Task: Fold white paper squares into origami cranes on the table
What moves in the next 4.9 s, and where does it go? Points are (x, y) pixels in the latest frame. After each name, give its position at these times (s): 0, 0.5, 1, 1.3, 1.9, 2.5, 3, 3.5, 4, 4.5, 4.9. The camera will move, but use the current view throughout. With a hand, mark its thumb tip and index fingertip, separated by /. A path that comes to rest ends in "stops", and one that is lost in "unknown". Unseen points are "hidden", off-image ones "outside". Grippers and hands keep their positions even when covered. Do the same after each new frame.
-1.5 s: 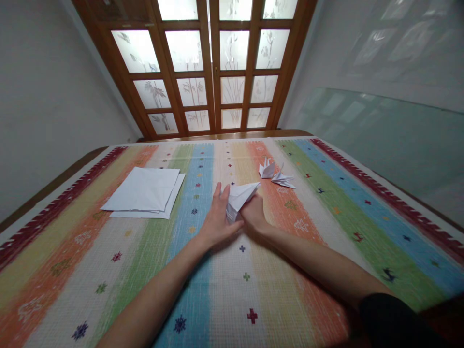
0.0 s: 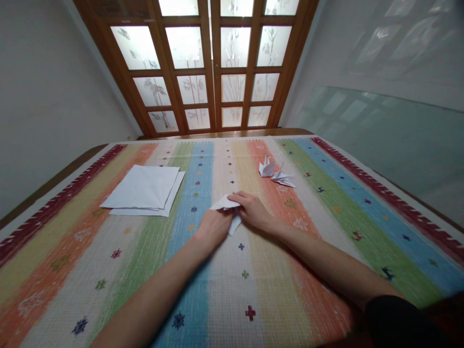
folded white origami paper: (228, 207) (232, 218) (232, 216) (230, 207) (231, 203) stops
left hand: (226, 217)/(234, 213) (231, 224)/(233, 203) (230, 228)/(232, 203) (222, 219)/(224, 206) (222, 217)/(221, 217) (224, 204)/(220, 209) (225, 208)/(221, 207) (225, 208)/(220, 208) (224, 203)/(219, 208) (224, 203)/(215, 204) (223, 204)/(221, 200)
right hand: (238, 206)/(225, 201) (244, 225)/(232, 210) (242, 243)/(241, 219) (231, 230)/(232, 230) (249, 213)/(245, 216) (240, 210)/(244, 212) (242, 209)/(245, 210) (244, 207)/(245, 209) (243, 207)/(245, 208) (242, 209)/(238, 206) (257, 219)/(243, 216)

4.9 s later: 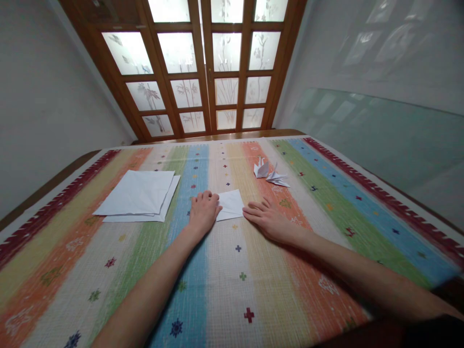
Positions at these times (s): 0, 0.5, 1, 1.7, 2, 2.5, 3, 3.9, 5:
folded white origami paper: (230, 205) (230, 204) (229, 213) stops
left hand: (220, 206)/(218, 202) (236, 223)/(229, 216) (224, 222)/(225, 213) (221, 225)/(225, 212) (223, 222)/(225, 211) (224, 227)/(232, 212) (227, 234)/(236, 220) (219, 223)/(227, 210) (222, 225)/(221, 219)
right hand: (253, 220)/(240, 217) (234, 192)/(229, 187) (244, 214)/(235, 210) (233, 208)/(237, 213) (233, 209)/(238, 212) (232, 208)/(238, 209) (235, 204)/(240, 206) (231, 259)/(224, 223) (237, 217)/(224, 207)

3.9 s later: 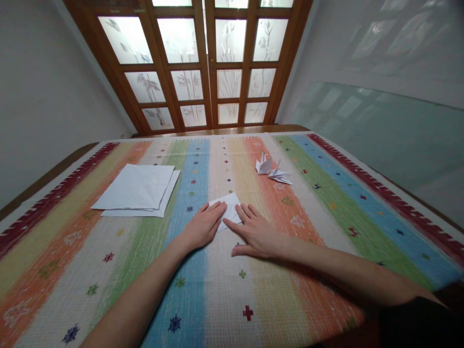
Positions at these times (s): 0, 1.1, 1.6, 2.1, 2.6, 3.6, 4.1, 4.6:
folded white origami paper: (228, 209) (227, 212) (228, 212) (228, 213) (225, 207) (224, 207) (222, 206) (219, 204)
left hand: (219, 220)/(227, 207) (221, 222)/(221, 216) (214, 213)/(211, 213) (214, 217)/(217, 215) (215, 217)/(214, 218) (212, 215)/(213, 216) (212, 214)/(212, 217) (223, 227)/(213, 194)
right hand: (230, 256)/(223, 220) (237, 215)/(224, 203) (241, 216)/(241, 223) (241, 209)/(238, 214) (241, 218)/(239, 217) (236, 217)/(232, 217) (229, 222)/(228, 223) (222, 227)/(215, 216)

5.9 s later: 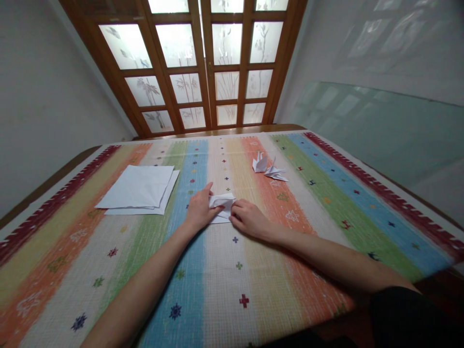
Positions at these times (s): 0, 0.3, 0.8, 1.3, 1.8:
left hand: (220, 206)/(212, 184) (217, 206)/(218, 193) (203, 197)/(207, 189) (203, 194)/(220, 189) (206, 201)/(202, 201)
right hand: (230, 216)/(232, 219) (228, 219)/(223, 219) (228, 220)/(220, 218) stops

